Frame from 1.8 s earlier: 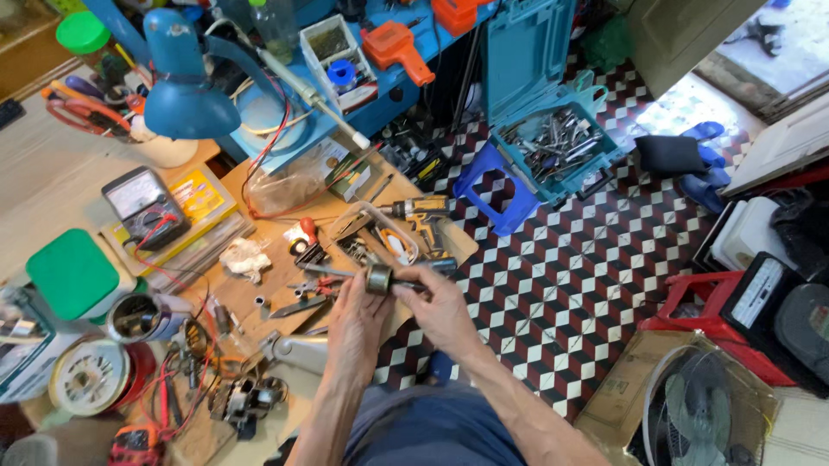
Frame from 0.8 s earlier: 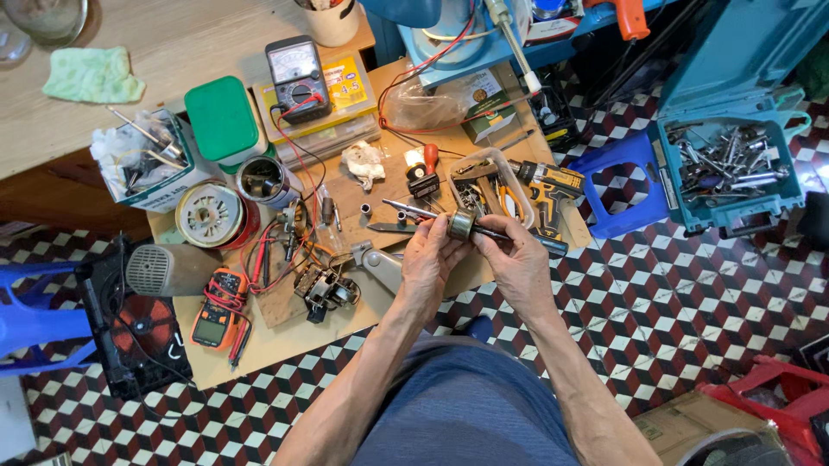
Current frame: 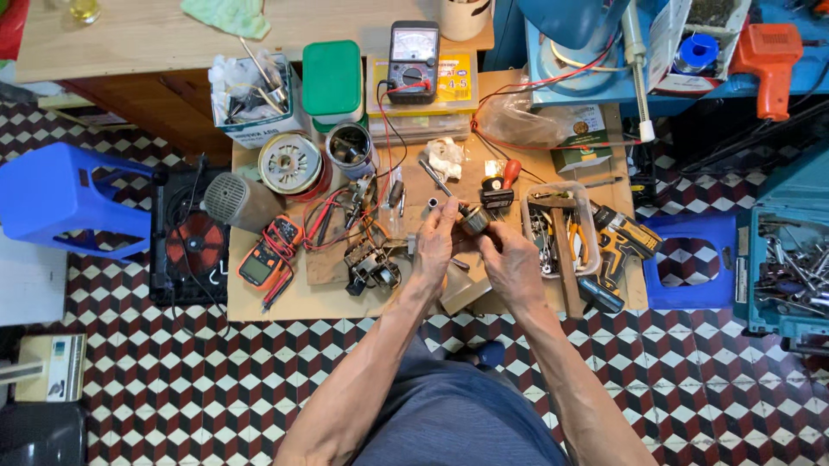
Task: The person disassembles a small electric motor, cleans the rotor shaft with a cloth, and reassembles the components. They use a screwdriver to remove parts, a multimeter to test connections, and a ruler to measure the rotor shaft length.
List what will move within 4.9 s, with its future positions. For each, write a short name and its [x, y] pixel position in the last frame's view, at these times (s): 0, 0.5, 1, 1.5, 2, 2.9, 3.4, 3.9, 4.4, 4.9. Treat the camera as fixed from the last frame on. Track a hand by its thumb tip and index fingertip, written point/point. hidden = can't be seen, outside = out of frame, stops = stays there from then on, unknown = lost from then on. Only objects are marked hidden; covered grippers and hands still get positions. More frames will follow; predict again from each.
metal motor rotor with shaft: [474, 219] [456, 164] [457, 157] [450, 155] [406, 149] [382, 143] [416, 135] [454, 169] [476, 190] [478, 197]
left hand: [449, 201]/[465, 207] [443, 141]/[455, 150] [441, 137]/[452, 145] [431, 139]/[440, 145] [385, 133]/[396, 140] [355, 130]/[367, 137] [393, 126]/[406, 135] [441, 169]/[444, 174] [466, 189]/[467, 199] [465, 189]/[465, 205]
right hand: [482, 236]/[483, 230] [461, 177]/[458, 190] [465, 175]/[464, 184] [476, 162]/[472, 164] [469, 170]/[470, 165] [476, 152]/[472, 154] [410, 142]/[419, 113] [445, 178]/[452, 154] [472, 196]/[480, 167] [474, 201]/[485, 180]

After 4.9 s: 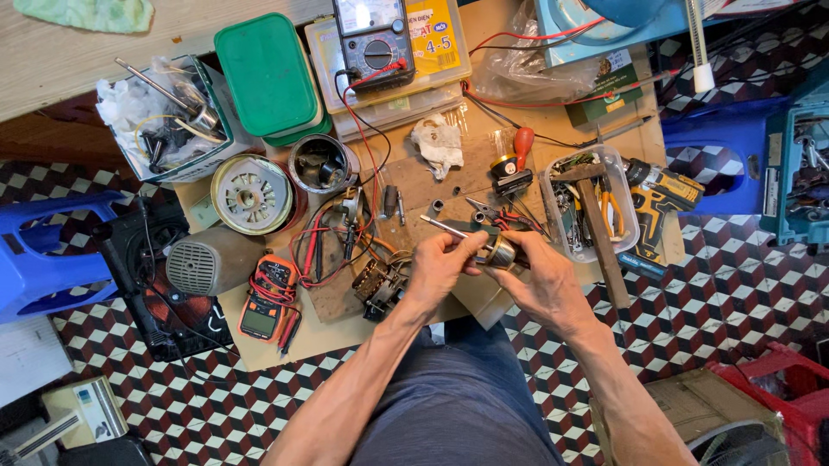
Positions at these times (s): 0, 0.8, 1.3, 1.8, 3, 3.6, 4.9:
metal motor rotor with shaft: [499, 251] [483, 249] [511, 257] [521, 268] [589, 268] [568, 287] [490, 171]
crumpled white cloth: [438, 144] [438, 144] [438, 144] [438, 144] [438, 144] [438, 144] [474, 140]
left hand: [481, 237]/[481, 246] [473, 227]/[483, 226] [451, 230]/[480, 242] [494, 268]/[495, 264] [423, 195]/[422, 182] [428, 191]/[430, 171] [455, 158]/[469, 153]
right hand: [494, 271]/[507, 236] [495, 251]/[481, 255] [506, 281]/[506, 244] [521, 297]/[517, 244] [573, 284]/[597, 255] [552, 292]/[574, 273] [470, 187]/[501, 151]

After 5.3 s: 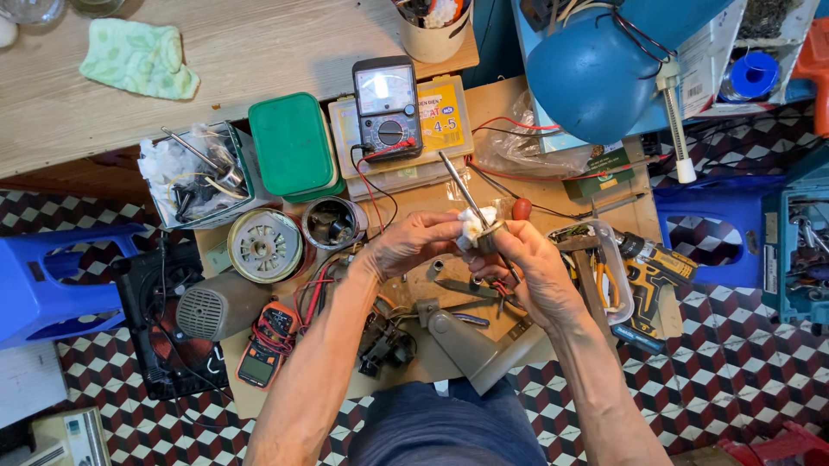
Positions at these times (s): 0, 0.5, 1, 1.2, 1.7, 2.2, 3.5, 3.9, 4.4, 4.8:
metal motor rotor with shaft: [491, 238] [509, 231] [525, 214] [515, 213] [521, 216] [523, 221] [506, 235] [504, 238] [514, 240] [526, 227]
crumpled white cloth: [474, 224] [498, 216] [489, 191] [492, 194] [474, 188] [469, 193] [506, 279] [505, 274] [503, 276] [492, 229]
left hand: [455, 225]/[476, 225] [489, 217]/[497, 218] [476, 180]/[486, 182] [485, 195]/[493, 196] [454, 192]/[464, 182] [452, 200]/[463, 196] [483, 248]/[501, 254] [497, 254]/[504, 265] [498, 254]/[501, 267] [486, 252]/[493, 225]
right hand: [503, 234]/[490, 233] [497, 243]/[517, 221] [508, 232]/[538, 204] [509, 232]/[536, 200] [505, 236]/[537, 201] [521, 226]/[526, 209] [530, 241]/[496, 220] [514, 245]/[504, 228] [519, 252]/[511, 220] [525, 221]/[514, 218]

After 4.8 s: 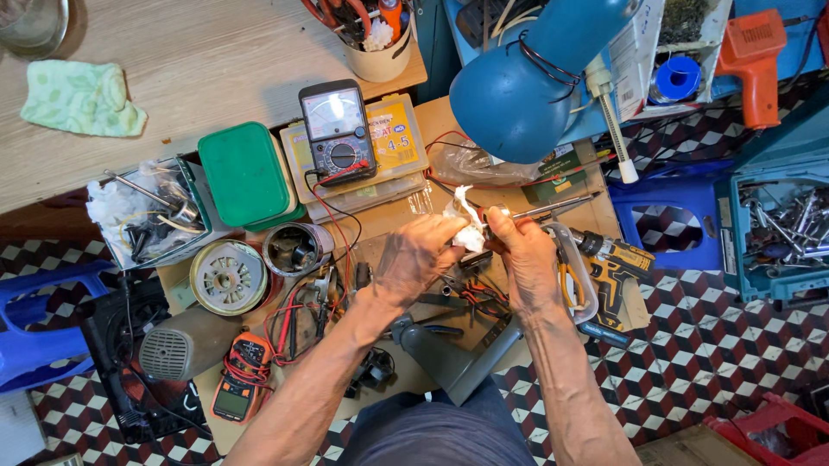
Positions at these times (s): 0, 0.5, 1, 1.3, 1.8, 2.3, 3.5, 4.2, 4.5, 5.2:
metal motor rotor with shaft: [500, 221] [504, 217] [504, 214] [505, 214] [509, 214] [516, 214] [509, 209] [507, 209] [506, 210] [482, 208]
crumpled white cloth: [466, 227] [436, 199] [450, 227] [431, 206] [455, 173] stops
left hand: [463, 250]/[467, 223] [429, 221]/[427, 207] [436, 229]/[435, 215] [435, 227]/[423, 204] [456, 213]/[474, 198] [456, 201]/[467, 189] [451, 201]/[468, 196] [451, 203]/[457, 193] [449, 205]/[462, 193] [469, 210]/[477, 202]
right hand: [498, 215]/[488, 213] [501, 211]/[494, 213] [497, 220]/[498, 199] [496, 231]/[508, 195] [501, 240]/[517, 190] [509, 239]/[525, 187] [506, 232]/[516, 186] [506, 230]/[512, 186] [504, 231]/[510, 188] [484, 225]/[487, 186]

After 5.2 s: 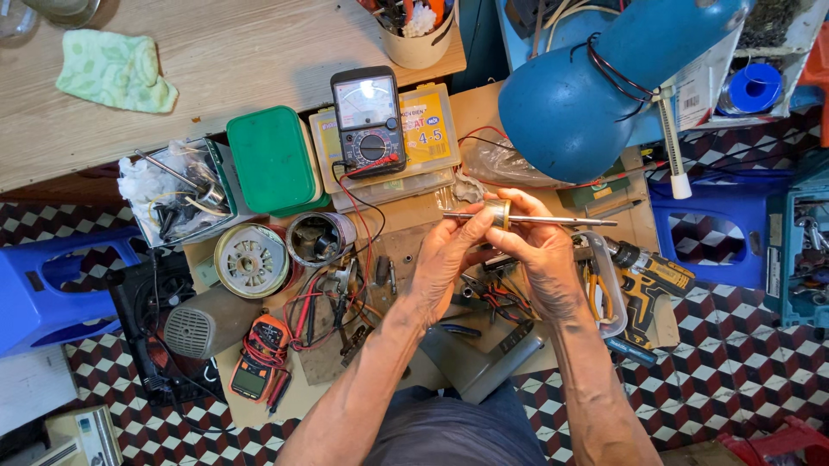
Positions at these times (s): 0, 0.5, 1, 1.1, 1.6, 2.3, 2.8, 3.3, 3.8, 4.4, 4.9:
metal motor rotor with shaft: [495, 215] [491, 211] [486, 208] [484, 209] [479, 210] [475, 218] [475, 224] [471, 226] [470, 229] [470, 229] [473, 220]
left hand: [482, 216]/[491, 207] [482, 218]/[482, 199] [474, 213]/[478, 195] [471, 213]/[478, 196] [468, 216]/[475, 198] [472, 236]/[466, 198] [477, 251]/[468, 208] [473, 253]/[462, 211] stops
right hand: [497, 233]/[502, 191] [512, 216]/[512, 199] [536, 209]/[512, 203] [535, 208]/[510, 201] [539, 207]/[546, 193] [512, 214]/[530, 191] [508, 214]/[523, 190] [509, 215]/[525, 187] [508, 216]/[517, 192] [519, 210]/[528, 188] [509, 209]/[514, 187]

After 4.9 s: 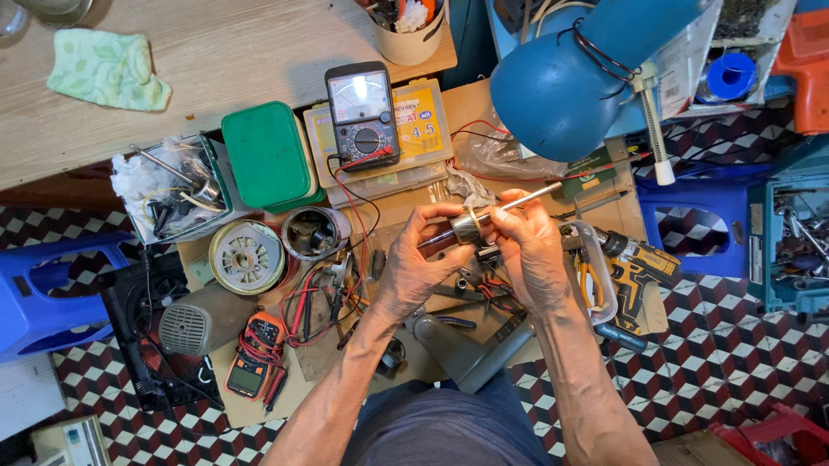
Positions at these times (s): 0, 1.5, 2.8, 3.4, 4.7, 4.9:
metal motor rotor with shaft: [468, 227] [514, 379] [467, 388] [383, 242] [385, 280] [385, 280]
left hand: [467, 254]/[455, 215] [523, 391]/[502, 350] [461, 388]/[471, 381] [377, 251]/[374, 245] [459, 319]/[482, 314] [583, 406]/[578, 399]
right hand: [501, 214]/[505, 195] [534, 381]/[513, 356] [502, 398]/[497, 360] [601, 424]/[605, 413] [629, 449]/[584, 406] outside

